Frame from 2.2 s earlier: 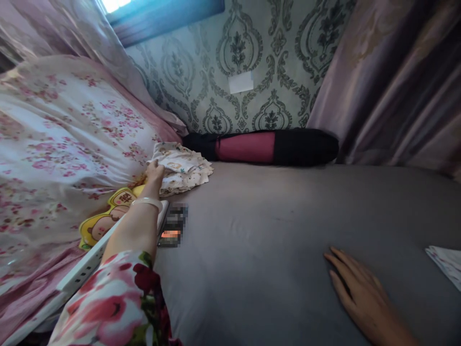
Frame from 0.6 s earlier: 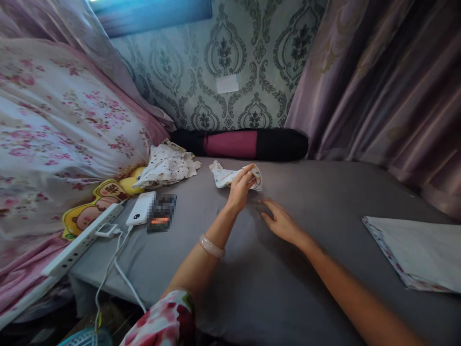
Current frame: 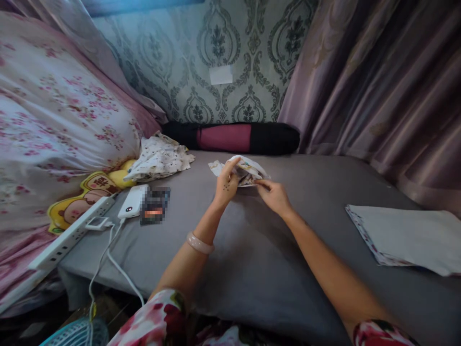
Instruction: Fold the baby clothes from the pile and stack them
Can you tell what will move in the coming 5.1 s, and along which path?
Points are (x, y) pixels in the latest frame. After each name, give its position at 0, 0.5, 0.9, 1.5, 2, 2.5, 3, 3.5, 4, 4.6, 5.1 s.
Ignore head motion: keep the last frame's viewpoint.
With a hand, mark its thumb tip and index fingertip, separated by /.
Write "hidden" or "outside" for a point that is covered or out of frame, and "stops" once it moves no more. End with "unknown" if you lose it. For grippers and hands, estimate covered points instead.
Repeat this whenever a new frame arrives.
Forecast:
white lion-print baby shirt: (245, 171) (267, 192) (270, 201) (267, 206) (266, 201) (267, 201) (266, 199) (266, 189) (261, 180) (264, 158) (266, 151)
left hand: (238, 174)/(243, 160) (246, 182)/(251, 176) (260, 185)/(257, 193) (262, 185)/(258, 192) (244, 178)/(242, 184) (248, 195)/(241, 198) (240, 175)/(238, 179) (234, 153)/(232, 156) (227, 129)/(225, 129) (236, 120)/(232, 123) (241, 114)/(234, 120)
right hand: (257, 187)/(252, 182) (281, 170)/(277, 171) (281, 184)/(279, 188) (266, 189)/(264, 189) (277, 183)/(277, 186) (279, 183)/(278, 184) (285, 185)/(283, 187) (301, 173)/(302, 176) (307, 136)/(309, 137) (306, 127)/(305, 130) (305, 125)/(304, 129)

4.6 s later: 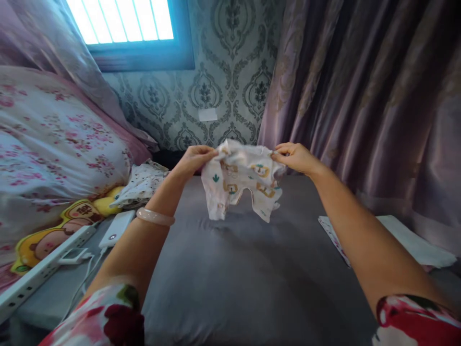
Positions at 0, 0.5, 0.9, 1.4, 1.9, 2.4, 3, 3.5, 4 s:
white lion-print baby shirt: (242, 178) (243, 172) (248, 180) (243, 178) (242, 191) (244, 242) (244, 246) (244, 241) (242, 225)
left hand: (218, 150)/(215, 152) (221, 146)/(217, 150) (221, 149)/(218, 151) (218, 147)/(216, 150) (209, 146)/(208, 149) (220, 200)/(220, 202) (227, 206)/(226, 206) (227, 199)/(227, 200) (228, 192)/(228, 193)
right hand: (269, 154)/(270, 156) (267, 153)/(268, 155) (270, 154)/(272, 156) (269, 151)/(269, 155) (282, 155)/(279, 160) (259, 204)/(262, 209) (252, 209)/(253, 209) (252, 203)/(253, 204) (249, 194)/(250, 195)

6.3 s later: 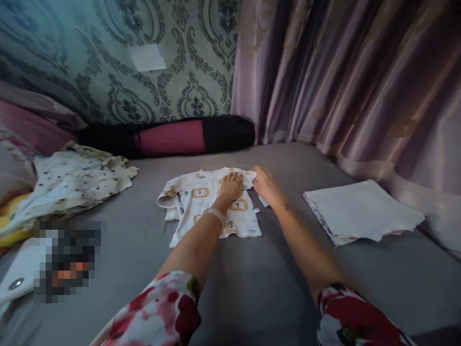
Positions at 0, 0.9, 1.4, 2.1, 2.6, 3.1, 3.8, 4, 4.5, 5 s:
left hand: (241, 183)/(242, 175) (243, 186)/(242, 175) (243, 182)/(244, 175) (243, 181)/(244, 176) (242, 173)/(245, 172) (241, 169)/(243, 169) (245, 181)/(246, 177) (239, 185)/(241, 181) (208, 201)/(209, 199) (206, 202)/(207, 196)
right hand: (256, 180)/(252, 173) (250, 204)/(254, 202) (289, 171)/(297, 165) (285, 169)/(286, 171) (294, 169)/(293, 163) (300, 174)/(299, 169) (248, 175)/(244, 171) (244, 178)/(242, 174) (270, 173)/(274, 171) (261, 168)/(261, 169)

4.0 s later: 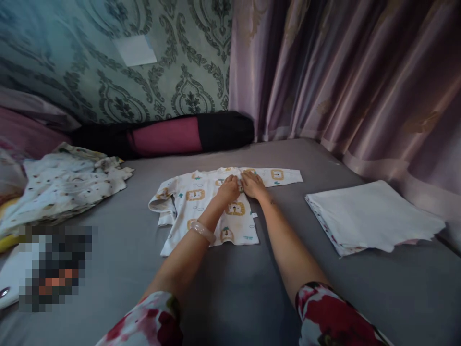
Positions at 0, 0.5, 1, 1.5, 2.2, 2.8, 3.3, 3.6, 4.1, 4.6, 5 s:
left hand: (236, 186)/(239, 181) (203, 204)/(204, 201) (200, 205)/(202, 198) (199, 203)/(200, 198) (149, 206)/(155, 206) (164, 213)/(162, 215) unknown
right hand: (242, 179)/(240, 174) (269, 173)/(274, 171) (259, 168)/(260, 168) (215, 179)/(220, 170) (194, 186)/(195, 177) (182, 184)/(186, 177) (177, 183)/(174, 180) (177, 184)/(175, 180) (176, 184)/(175, 182) (171, 188)/(175, 179) (167, 191)/(173, 180)

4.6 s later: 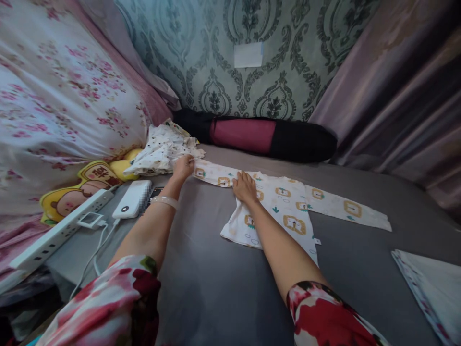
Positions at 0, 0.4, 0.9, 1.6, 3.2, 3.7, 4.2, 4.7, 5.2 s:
left hand: (192, 162)/(194, 159) (194, 166)/(195, 164) (209, 168)/(209, 166) (206, 179)/(210, 170) (239, 193)/(232, 196) unknown
right hand: (234, 180)/(238, 173) (231, 181)/(236, 173) (231, 181)/(237, 173) (231, 181)/(237, 173) (303, 214)/(305, 216) (305, 210)/(305, 209) (305, 207)/(305, 203) (313, 216)/(308, 207) (311, 244)/(312, 234)

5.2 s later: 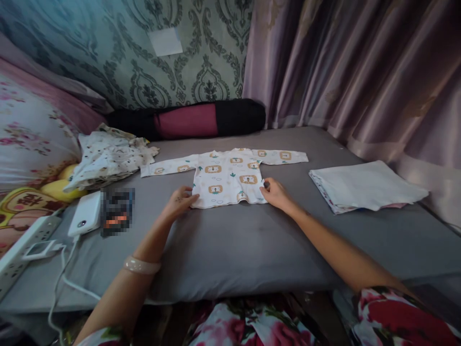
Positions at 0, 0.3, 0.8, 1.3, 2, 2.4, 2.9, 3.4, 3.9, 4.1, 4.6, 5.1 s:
left hand: (200, 195)/(195, 191) (197, 201)/(195, 189) (193, 200)/(194, 191) (228, 185)/(229, 179) (234, 186)/(221, 177) (231, 183)/(222, 177) (223, 182)/(213, 175) (227, 181)/(213, 175) (226, 182)/(214, 176) (226, 182)/(213, 176) (226, 183)/(219, 177) (234, 187)/(228, 178)
right hand: (261, 188)/(262, 182) (264, 194)/(259, 181) (267, 193)/(261, 191) (232, 184)/(232, 176) (233, 158)/(236, 151) (232, 156)/(237, 150) (208, 163)/(208, 157) (217, 156)/(217, 151) (238, 167)/(242, 159) (238, 170)/(241, 161) (235, 186)/(235, 176) (237, 186)/(235, 177)

